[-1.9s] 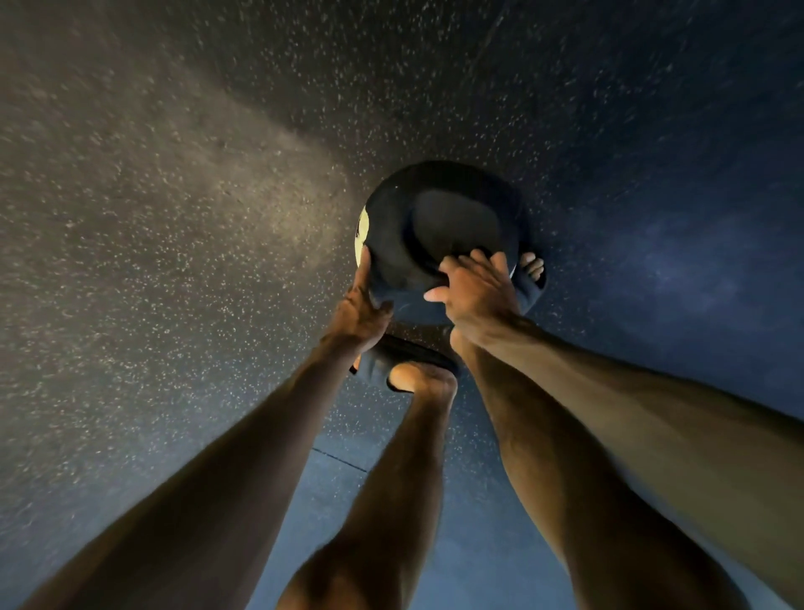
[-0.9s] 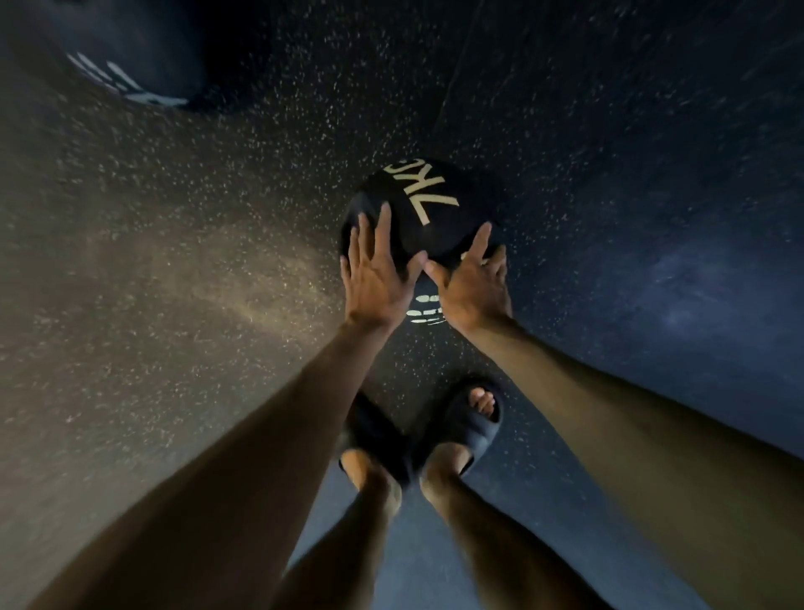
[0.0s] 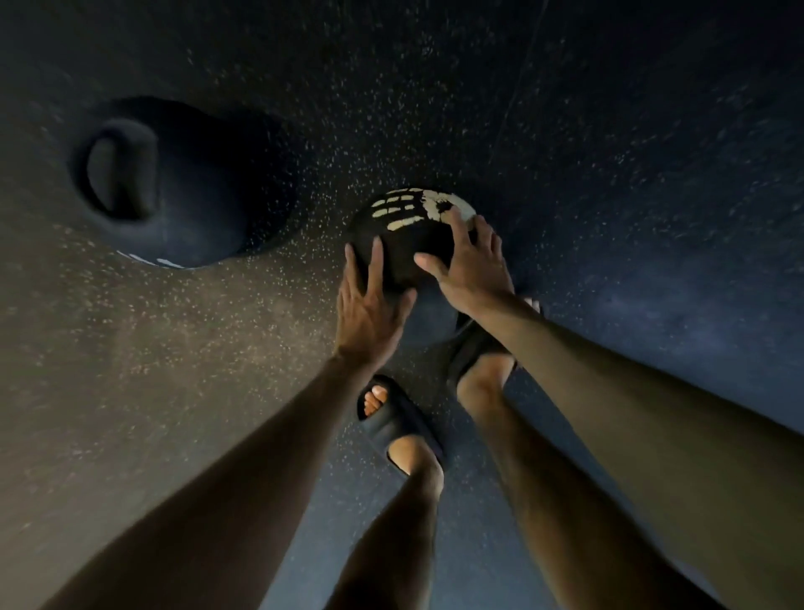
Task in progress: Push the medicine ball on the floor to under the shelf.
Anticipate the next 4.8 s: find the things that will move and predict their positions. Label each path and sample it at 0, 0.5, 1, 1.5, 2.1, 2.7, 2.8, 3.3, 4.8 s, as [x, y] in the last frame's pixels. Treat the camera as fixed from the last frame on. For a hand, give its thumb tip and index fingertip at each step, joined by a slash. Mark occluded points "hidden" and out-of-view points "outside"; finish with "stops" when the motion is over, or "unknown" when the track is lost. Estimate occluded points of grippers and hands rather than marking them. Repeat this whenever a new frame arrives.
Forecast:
black 7KG medicine ball with yellow print: [425, 265] [418, 157] [428, 15] outside outside outside outside outside outside
left hand: [416, 291]/[375, 244] [402, 137]/[361, 116] [432, 61]/[380, 16] outside outside outside outside outside outside
right hand: [420, 254]/[455, 208] [423, 186]/[455, 136] outside outside outside outside outside outside outside

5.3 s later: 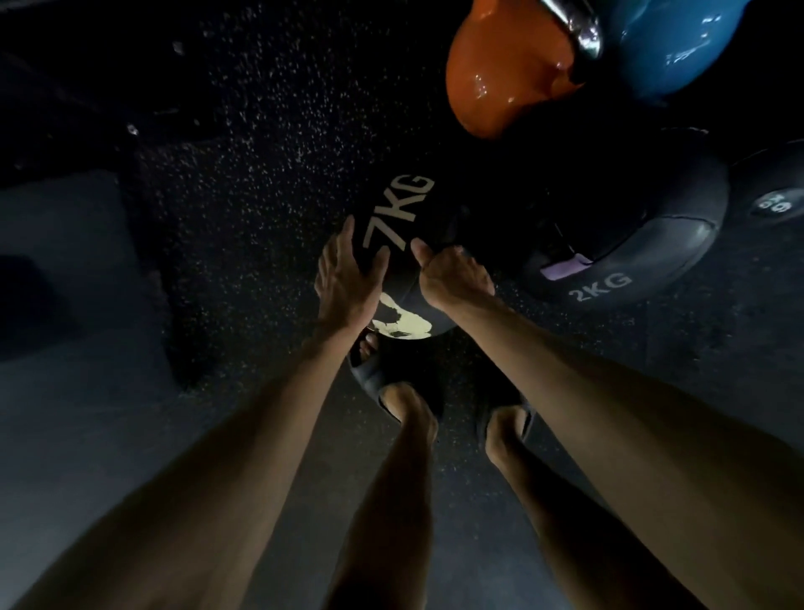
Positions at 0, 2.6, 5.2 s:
black 7KG medicine ball with yellow print: [415, 255] [402, 238] [402, 238]

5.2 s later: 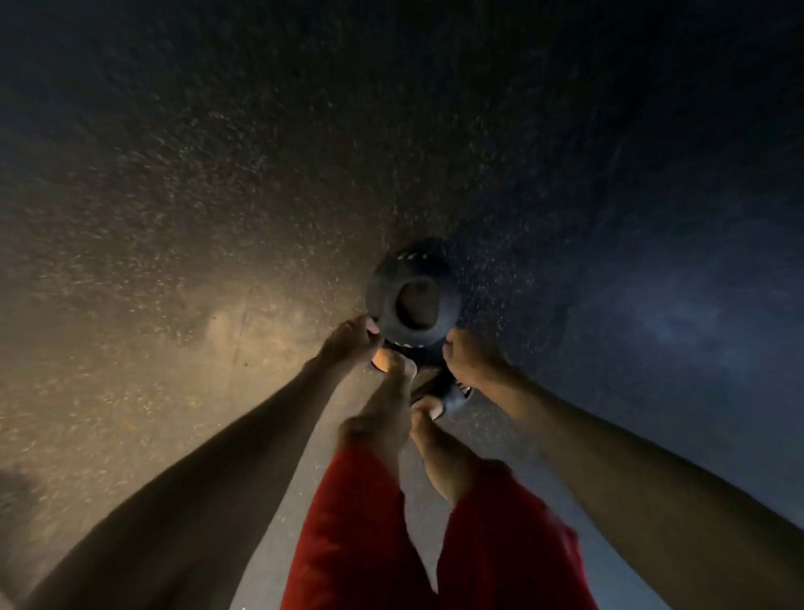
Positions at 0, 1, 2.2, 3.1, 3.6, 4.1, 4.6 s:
black medicine ball with grey handprint: [413, 299] [416, 285] [426, 152] [428, 73] [426, 25] outside outside
left hand: [381, 334]/[373, 328] [412, 304]/[386, 272] [424, 107]/[406, 92] [432, 1]/outside outside outside outside
right hand: [443, 344]/[448, 347] [425, 306]/[462, 275] [439, 146]/[460, 111] [436, 24]/[467, 5] outside outside outside

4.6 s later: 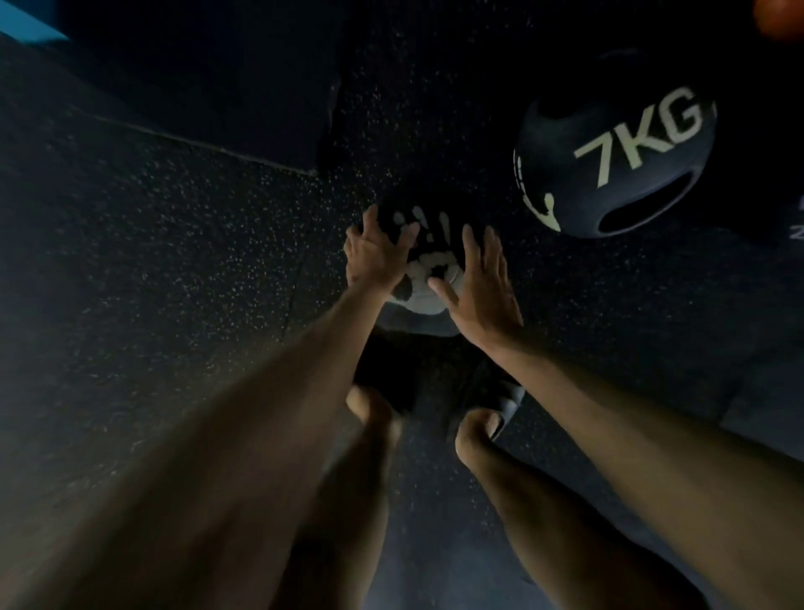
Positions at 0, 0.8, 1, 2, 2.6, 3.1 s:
black medicine ball with grey handprint: [427, 260] [428, 101] [431, 92] outside outside [404, 11]
left hand: [411, 221]/[373, 205] [413, 60]/[408, 31] [413, 63]/[411, 22] outside outside outside
right hand: [428, 274]/[470, 224] [439, 119]/[491, 71] [461, 86]/[504, 48] outside [479, 46]/[479, 64] [439, 105]/[424, 89]

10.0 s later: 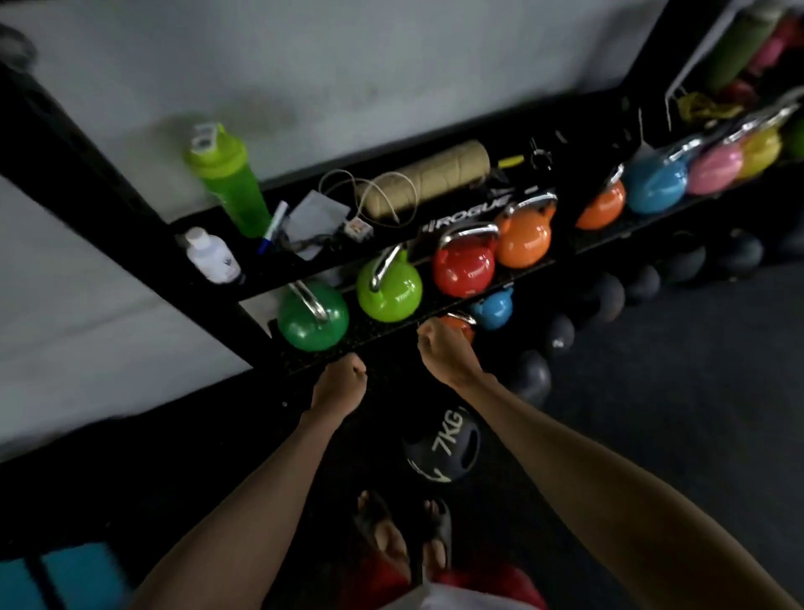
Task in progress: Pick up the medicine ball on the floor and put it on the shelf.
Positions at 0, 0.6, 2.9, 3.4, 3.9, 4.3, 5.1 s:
black 7KG medicine ball with yellow print: [441, 444] [441, 444] hidden outside outside outside outside
left hand: [360, 375]/[366, 376] [413, 429]/[416, 434] unknown
right hand: [427, 342]/[423, 344] [485, 457]/[482, 460] unknown

